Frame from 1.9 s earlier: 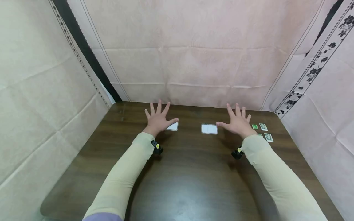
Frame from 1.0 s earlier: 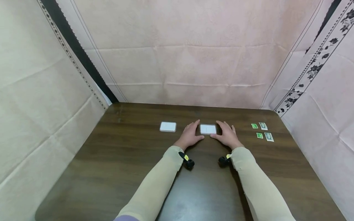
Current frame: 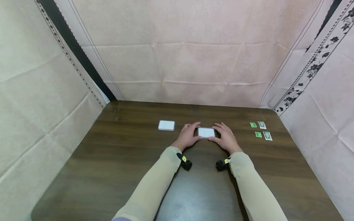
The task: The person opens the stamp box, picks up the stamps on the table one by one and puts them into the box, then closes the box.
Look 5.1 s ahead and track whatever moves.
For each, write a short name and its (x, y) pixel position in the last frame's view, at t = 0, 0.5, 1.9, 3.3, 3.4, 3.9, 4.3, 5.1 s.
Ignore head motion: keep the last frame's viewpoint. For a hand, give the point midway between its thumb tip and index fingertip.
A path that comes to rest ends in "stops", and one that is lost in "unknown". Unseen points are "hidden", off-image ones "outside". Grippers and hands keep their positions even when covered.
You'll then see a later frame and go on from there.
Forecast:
clear plastic box lid: (206, 132) (206, 134) (204, 122) stops
left hand: (200, 129) (200, 132) (199, 120) (194, 118) (193, 120) (182, 124) (159, 119) (160, 122)
right hand: (209, 133) (209, 135) (208, 121) (212, 118) (212, 119) (195, 124) (176, 126) (170, 125)

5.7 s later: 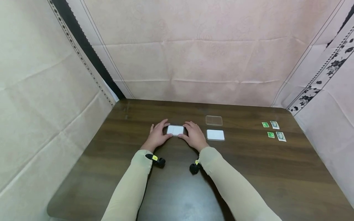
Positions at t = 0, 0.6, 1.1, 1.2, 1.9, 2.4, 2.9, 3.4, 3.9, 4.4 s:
clear plastic box lid: (175, 130) (176, 128) (177, 122) (177, 121) stops
left hand: (169, 127) (169, 125) (170, 118) (171, 117) (172, 117) (172, 116) (170, 115) (171, 127) (171, 132) (171, 132)
right hand: (179, 130) (180, 128) (182, 121) (182, 120) (183, 118) (183, 118) (184, 117) (179, 130) (179, 133) (179, 133)

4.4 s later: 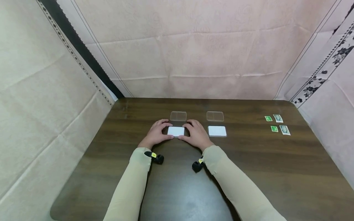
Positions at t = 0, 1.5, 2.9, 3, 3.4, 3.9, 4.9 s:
left hand: (172, 131) (205, 130) (210, 130) stops
right hand: (179, 131) (228, 125) (285, 125) stops

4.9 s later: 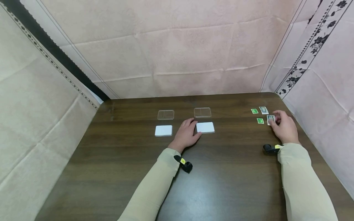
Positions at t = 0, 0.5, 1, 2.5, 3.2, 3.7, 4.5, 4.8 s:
large grey-green stamp: (271, 120) (272, 117) (274, 116) (266, 115) (237, 119) (221, 121) (209, 125) (210, 125)
right hand: (271, 116) (272, 114) (278, 112) (269, 114) (240, 116) (222, 119) (210, 124) (210, 124)

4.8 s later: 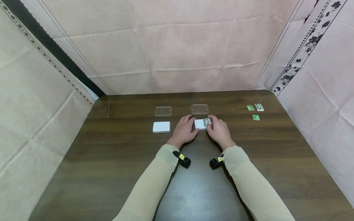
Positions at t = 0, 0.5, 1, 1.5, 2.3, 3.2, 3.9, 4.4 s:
right hand: (208, 120) (207, 122) (207, 123) (207, 123) (207, 122) (207, 122) (225, 116) (251, 113)

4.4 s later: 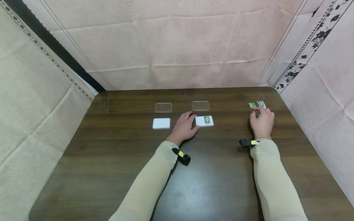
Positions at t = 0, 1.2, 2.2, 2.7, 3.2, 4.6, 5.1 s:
small bright green stamp: hidden (258, 115) (253, 108) (247, 109) (241, 109) (233, 114) (232, 115)
right hand: (253, 111) (258, 113) (253, 106) (246, 107) (240, 108) (232, 115) (231, 115)

